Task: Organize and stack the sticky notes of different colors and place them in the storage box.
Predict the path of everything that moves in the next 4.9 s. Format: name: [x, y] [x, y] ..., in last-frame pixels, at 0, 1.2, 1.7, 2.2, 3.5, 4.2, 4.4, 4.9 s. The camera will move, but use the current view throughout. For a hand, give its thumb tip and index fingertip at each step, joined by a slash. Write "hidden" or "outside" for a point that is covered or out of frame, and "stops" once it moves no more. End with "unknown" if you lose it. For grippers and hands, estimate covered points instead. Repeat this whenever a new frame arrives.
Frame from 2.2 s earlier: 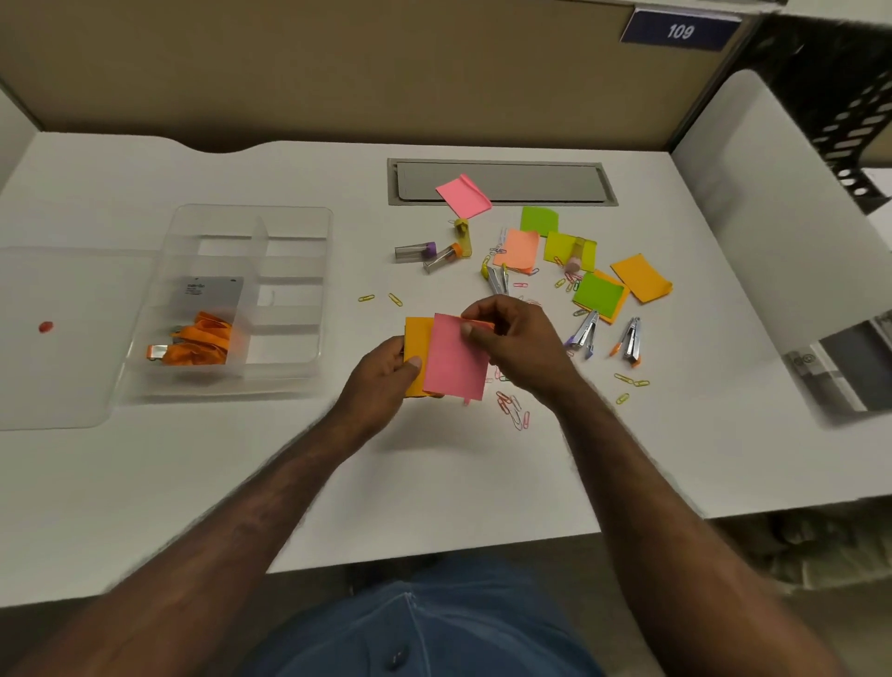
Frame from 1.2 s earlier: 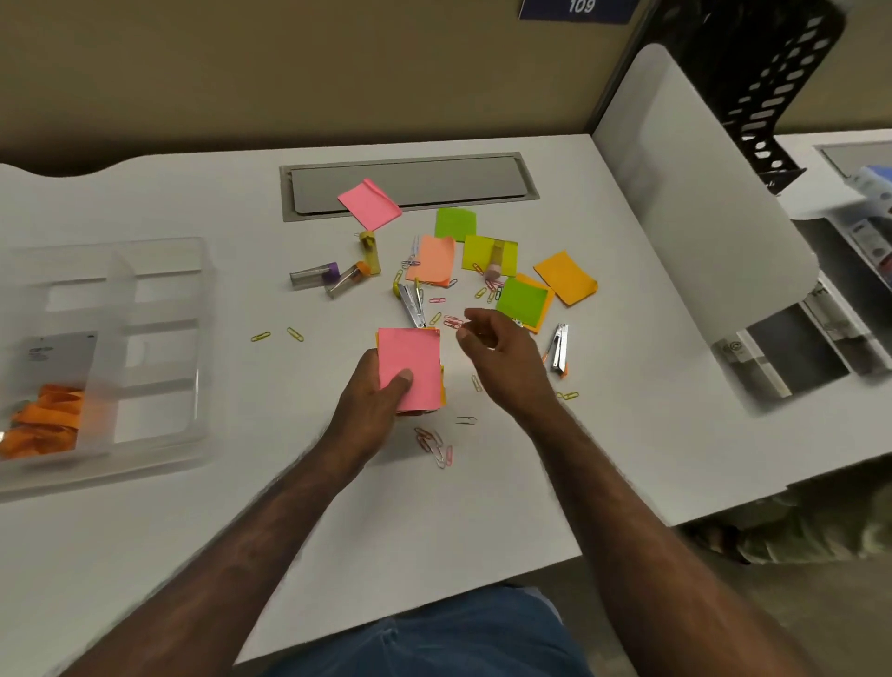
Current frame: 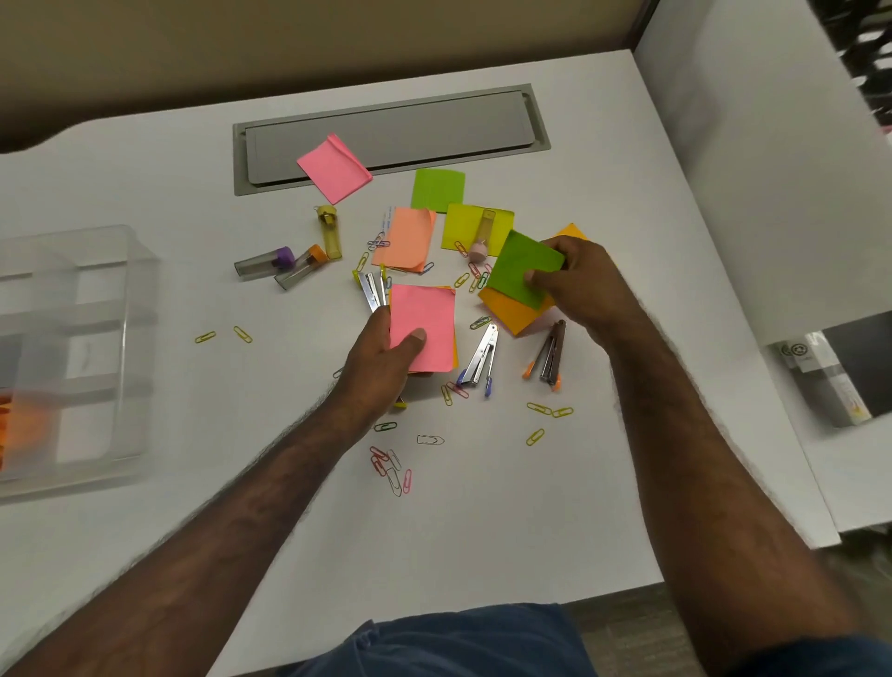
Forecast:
stack of sticky notes: [424, 331] [433, 326] [436, 323] [436, 323] [426, 308] [361, 318] [349, 319] [351, 324]
pink sticky note: [422, 328] [408, 301] hidden hidden hidden hidden hidden hidden
green sticky note: [524, 269] [461, 292] [439, 327] [437, 328] [397, 308] [328, 322] [316, 324] [317, 329]
orange sticky note: [516, 306] [443, 329] [437, 324] [437, 322] hidden hidden hidden hidden
orange sticky note: [571, 236] [571, 236] [571, 236] [571, 236] [433, 296] [366, 313] [355, 313] [356, 317]
peach sticky note: [407, 239] [407, 239] [407, 239] [407, 239] [407, 239] [406, 240] [403, 240] [427, 240]
left hand: [416, 325]/[402, 308] [417, 303]/[415, 299] [434, 300]/[424, 293] [435, 302]/[428, 293] [412, 288]/[404, 287] [346, 309]/[337, 313] [334, 311]/[325, 314] [334, 315]/[320, 314]
right hand: [530, 275]/[534, 256] [493, 276]/[489, 258] [451, 293]/[465, 253] [499, 257]/[511, 238] [436, 298]/[453, 281] [410, 232]/[437, 210] [417, 232]/[434, 217] [436, 223]/[442, 227]

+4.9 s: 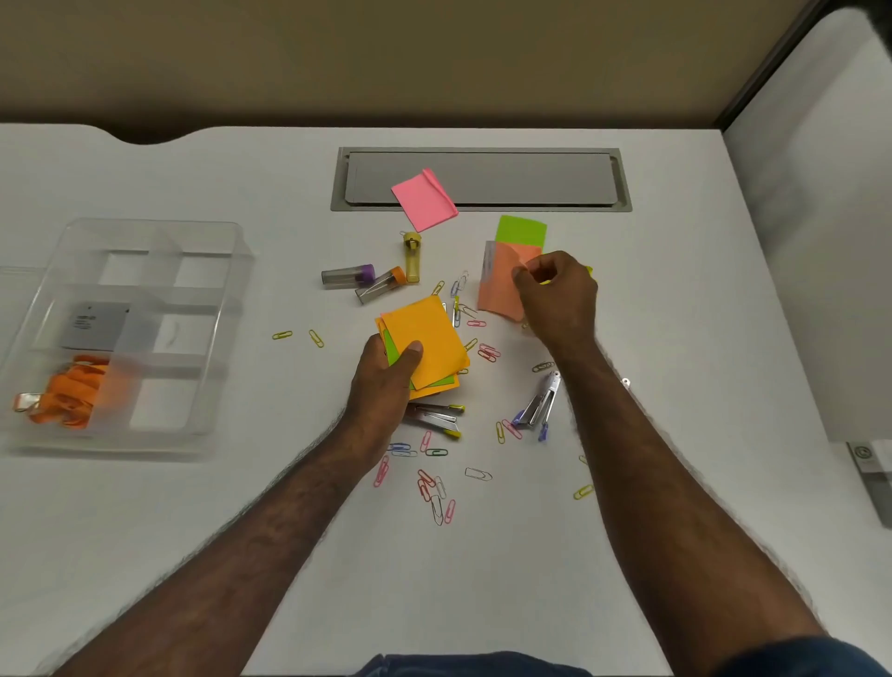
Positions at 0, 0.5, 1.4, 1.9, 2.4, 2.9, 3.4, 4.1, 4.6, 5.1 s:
stack of sticky notes: [424, 348] [432, 355] [442, 359] [445, 357] [442, 357] [441, 360] [452, 357] [457, 354] [446, 348] [421, 357]
orange sticky note: [425, 341] [433, 351] [442, 320] [438, 315] [436, 314] [435, 316] [447, 315] [454, 310] hidden hidden
peach sticky note: [507, 281] [489, 319] [446, 363] [448, 362] [445, 362] [445, 365] [455, 363] [459, 360] hidden hidden
yellow sticky note: [588, 272] [588, 272] [588, 272] [588, 272] [559, 275] [559, 298] [573, 299] [573, 279] [460, 343] [426, 353]
green sticky note: [521, 232] [521, 232] [521, 232] [521, 232] [521, 232] [538, 250] [529, 247] [530, 260] [530, 260] [522, 259]
left hand: [412, 336]/[395, 333] [417, 342]/[410, 338] [445, 342]/[440, 335] [437, 340]/[426, 338] [434, 341]/[423, 338] [435, 343]/[422, 341] [453, 340]/[438, 343] [447, 343]/[440, 339] [445, 327]/[428, 321] [414, 340]/[395, 331]
right hand: [520, 267]/[525, 271] [511, 307]/[516, 307] [454, 334]/[469, 312] [550, 300]/[551, 298] [566, 281]/[584, 250] [573, 304]/[573, 284] [590, 289]/[588, 280] [582, 278]/[583, 269] [471, 341]/[477, 343] [524, 260]/[551, 244]

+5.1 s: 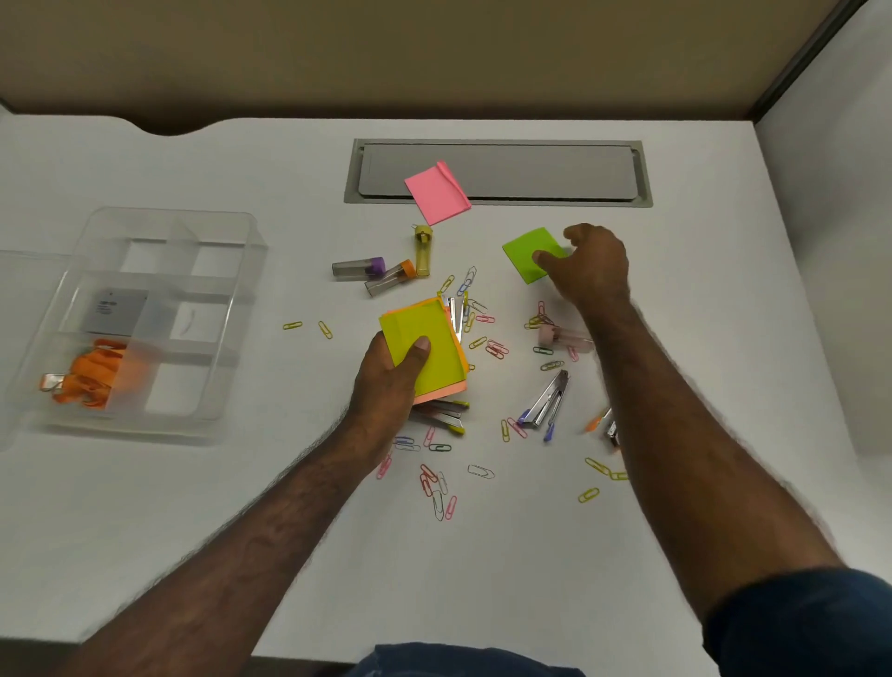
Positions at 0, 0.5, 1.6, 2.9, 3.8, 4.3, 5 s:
stack of sticky notes: [425, 352] [384, 361] [238, 406] [316, 327] [288, 337] [250, 361] [239, 351]
yellow sticky note: [424, 348] [375, 360] [160, 387] [300, 347] [273, 368] [230, 405] hidden
green sticky note: [532, 254] [517, 266] [164, 429] [276, 306] [239, 329] [179, 374] hidden
pink sticky note with curled edge: [438, 193] [438, 193] [438, 193] [435, 192] [443, 184] [294, 296] [268, 343]
left hand: [418, 334]/[401, 325] [374, 344]/[360, 335] [214, 384]/[245, 363] [313, 325]/[314, 309] [284, 328]/[289, 312] [218, 323]/[247, 321] [219, 342]/[231, 319]
right hand: [535, 255]/[564, 239] [531, 286]/[539, 269] [253, 415]/[269, 387] [431, 205]/[471, 199] [449, 207]/[459, 206] [294, 329]/[316, 321] [242, 344]/[308, 332]

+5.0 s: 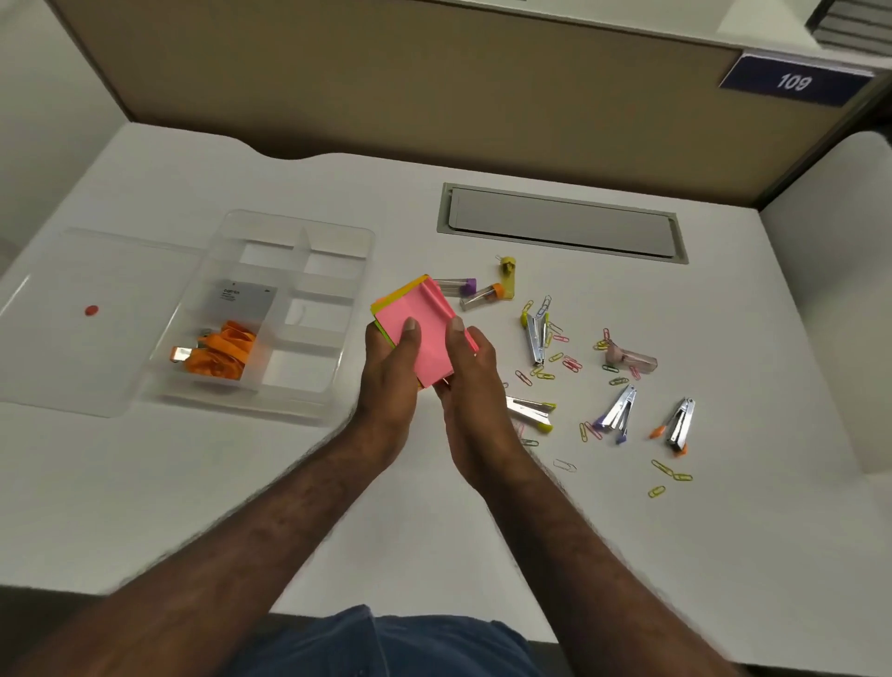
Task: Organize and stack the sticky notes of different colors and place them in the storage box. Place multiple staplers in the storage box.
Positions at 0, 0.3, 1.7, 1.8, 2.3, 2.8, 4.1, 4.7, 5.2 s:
stack of sticky notes: [420, 329] [408, 321] [232, 264] [231, 258] [219, 237] [259, 229] [249, 253] [260, 254] [260, 254]
pink sticky note with curled edge: [422, 331] [410, 321] [208, 258] [206, 253] [199, 233] [245, 227] [246, 252] [260, 254] [260, 254]
left hand: [420, 317]/[404, 306] [414, 322]/[390, 306] [201, 248]/[212, 251] [189, 242]/[201, 246] [177, 220]/[190, 226] [171, 234]/[174, 221] [199, 277]/[193, 251] [225, 270]/[226, 245] [350, 316]/[356, 286]
right hand: [447, 319]/[460, 324] [437, 331]/[449, 300] [202, 302]/[244, 225] [210, 263]/[266, 219] [231, 237]/[244, 229] [267, 225]/[281, 215] [266, 248]/[267, 236] [287, 255]/[287, 243] [430, 347]/[435, 330]

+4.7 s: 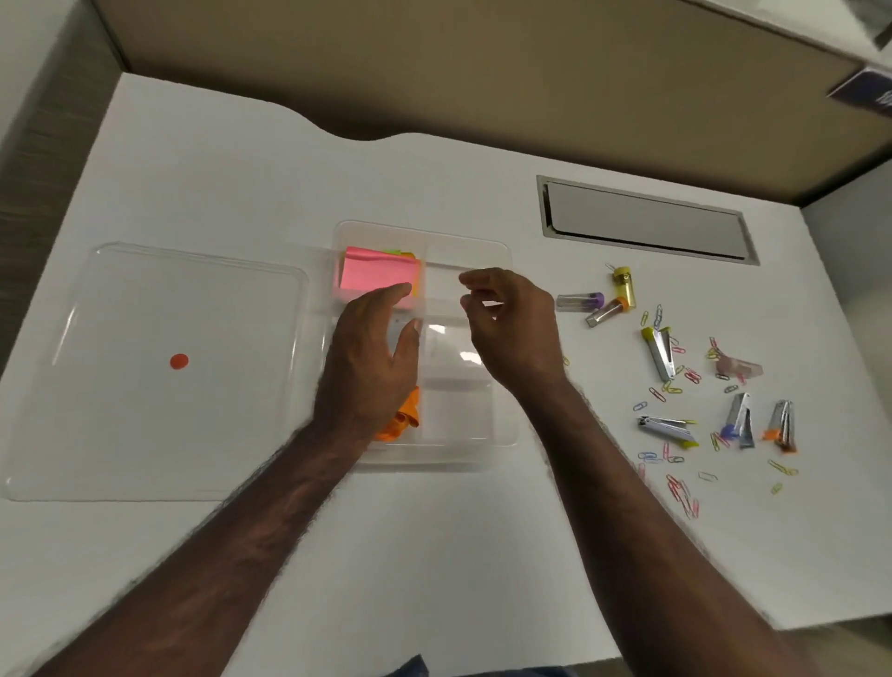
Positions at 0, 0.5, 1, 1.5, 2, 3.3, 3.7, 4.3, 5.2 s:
yellow-tipped stapler: [668, 430] [668, 430] [647, 422] [658, 440] [639, 413] [612, 400] [608, 403] [610, 402] [626, 407]
yellow-tipped stapler: [659, 352] [659, 352] [659, 352] [659, 352] [659, 352] [637, 403] [626, 419] [627, 417] [641, 412]
blue-tipped stapler: [737, 420] [737, 420] [737, 420] [737, 420] [737, 420] [737, 420] [737, 420] [719, 417] [691, 441]
left hand: [416, 323]/[404, 288] [592, 377]/[586, 341] [675, 443]/[670, 405] [693, 471]/[684, 422] [679, 435]/[660, 433] [669, 402]/[673, 409] [677, 417]/[664, 416] [680, 421]/[666, 413] [710, 440]/[690, 418]
right hand: [472, 296]/[466, 279] [628, 390]/[629, 370] [685, 447]/[677, 419] [686, 458]/[690, 436] [716, 407]/[719, 385] [683, 433]/[690, 424] [735, 429]/[726, 406] [739, 432]/[730, 419] [726, 455]/[715, 440]

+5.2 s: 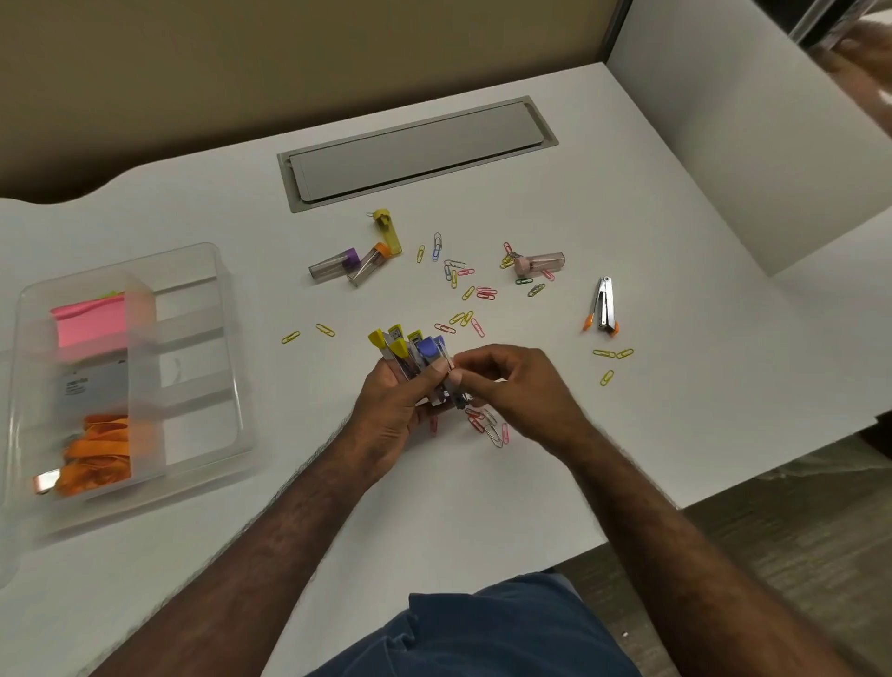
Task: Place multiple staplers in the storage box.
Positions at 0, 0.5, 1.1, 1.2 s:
yellow-tipped stapler: [390, 357] [383, 363] [324, 378] [298, 381]
yellow-tipped stapler: [411, 356] [403, 364] [338, 377] [309, 382]
blue-tipped stapler: [442, 370] [436, 382] [360, 403] [328, 408]
orange-tipped stapler: [602, 306] [604, 302] [535, 307] [480, 309]
left hand: [444, 363]/[436, 345] [437, 373]/[426, 355] [379, 383]/[370, 363] [359, 386]/[351, 364]
right hand: [455, 373]/[455, 360] [578, 307]/[613, 304] [534, 323]/[538, 339] [492, 319]/[493, 334]

